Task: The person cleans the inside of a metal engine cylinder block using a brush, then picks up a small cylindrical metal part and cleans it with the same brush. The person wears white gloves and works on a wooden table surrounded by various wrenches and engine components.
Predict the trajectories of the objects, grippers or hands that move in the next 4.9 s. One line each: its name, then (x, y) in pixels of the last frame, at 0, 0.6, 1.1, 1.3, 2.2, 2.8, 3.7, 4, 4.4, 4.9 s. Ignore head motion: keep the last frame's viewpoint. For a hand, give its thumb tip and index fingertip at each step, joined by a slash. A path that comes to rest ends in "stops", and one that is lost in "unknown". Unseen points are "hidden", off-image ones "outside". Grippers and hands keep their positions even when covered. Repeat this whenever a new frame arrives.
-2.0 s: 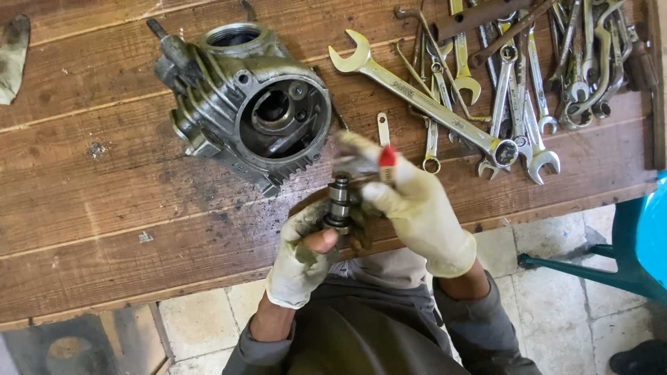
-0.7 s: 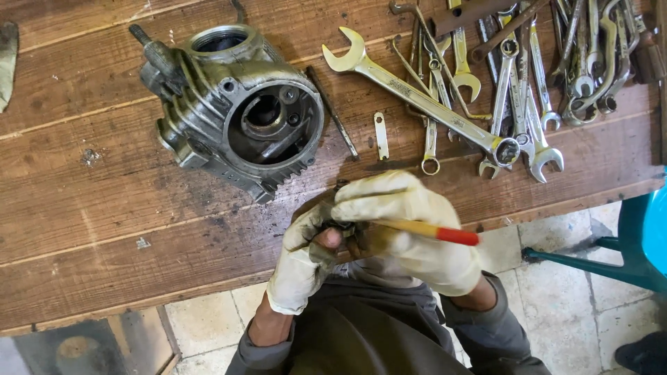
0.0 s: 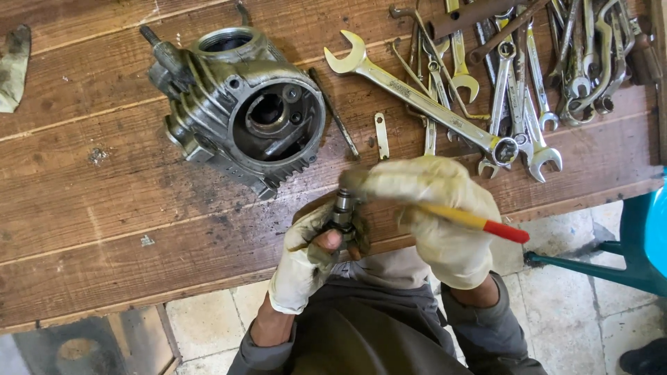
small metal camshaft: (344, 210) (337, 219) (342, 224) (342, 226) (339, 218) (336, 215) (331, 215) (342, 215) (343, 225) (335, 220)
wooden paintbrush with red-tipped handle: (436, 209) (434, 208) (372, 183) (369, 190) (410, 234) (413, 245) (404, 246) (434, 246) (447, 223) (433, 230)
left hand: (338, 236)/(353, 210) (326, 240)/(351, 219) (321, 239)/(347, 210) (329, 238)/(348, 206) (332, 218)/(354, 204) (321, 216)/(353, 209) (318, 229)/(332, 215) (334, 224)/(342, 198) (333, 238)/(341, 210) (324, 234)/(340, 202)
right hand: (419, 194)/(385, 182) (379, 202)/(378, 197) (351, 200)/(356, 193) (340, 209)/(350, 205) (377, 257)/(358, 222) (376, 247)/(359, 234) (364, 250)/(358, 229) (409, 240)/(386, 227) (415, 217)/(396, 220) (394, 229)/(389, 212)

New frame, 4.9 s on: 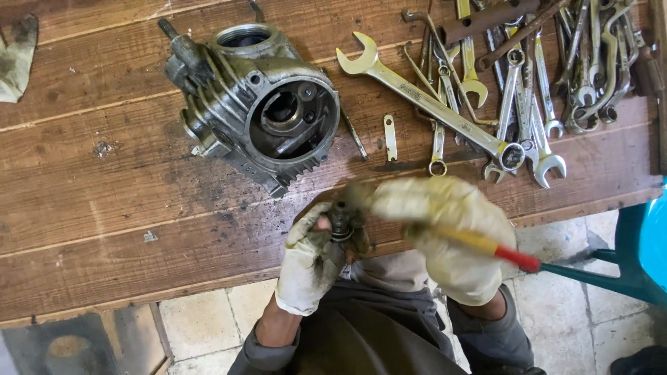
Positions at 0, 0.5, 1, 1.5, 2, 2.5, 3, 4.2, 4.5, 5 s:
small metal camshaft: (341, 221) (342, 228) (347, 229) (350, 234) (348, 219) (345, 213) (350, 216) (339, 209) (346, 211) (346, 211)
wooden paintbrush with red-tipped handle: (444, 231) (449, 186) (448, 216) (425, 241) (440, 252) (424, 250) (412, 257) (408, 242) (401, 249) (420, 245)
left hand: (329, 234)/(346, 202) (328, 232)/(343, 210) (339, 246)/(338, 217) (346, 240)/(343, 223) (337, 230)/(352, 192) (333, 242)/(339, 201) (348, 248)/(348, 209) (340, 240)/(329, 188) (356, 248)/(334, 196) (349, 237)/(335, 188)
right hand: (405, 229)/(401, 213) (414, 182)/(405, 196) (428, 202)/(428, 203) (371, 222)/(357, 217) (386, 233)/(375, 220) (374, 231)/(370, 227) (370, 246)/(361, 229) (374, 241)/(359, 227) (366, 245)/(354, 233) (382, 235)/(377, 228)

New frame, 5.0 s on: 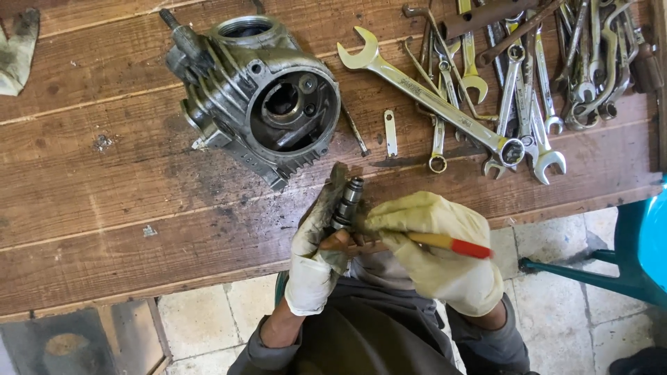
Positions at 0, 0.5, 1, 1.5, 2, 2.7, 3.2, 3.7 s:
small metal camshaft: (347, 205) (345, 204) (347, 204) (349, 207) (352, 211) (354, 217) (348, 205) (349, 204)
wooden paintbrush with red-tipped handle: (421, 237) (418, 251) (422, 259) (425, 250) (418, 196) (398, 185) (476, 194) (440, 250)
left hand: (350, 231)/(336, 182) (347, 230)/(330, 183) (348, 247)/(330, 189) (348, 235)/(331, 191) (354, 238)/(332, 193) (340, 244)/(335, 197) (340, 222)/(336, 186) (339, 233)/(335, 191)
right hand: (383, 228)/(379, 221) (381, 244)/(367, 234) (373, 251)/(365, 234) (380, 240)/(371, 232) (400, 200)/(389, 179) (361, 198)/(350, 180) (454, 212)/(408, 182) (374, 250)/(366, 230)

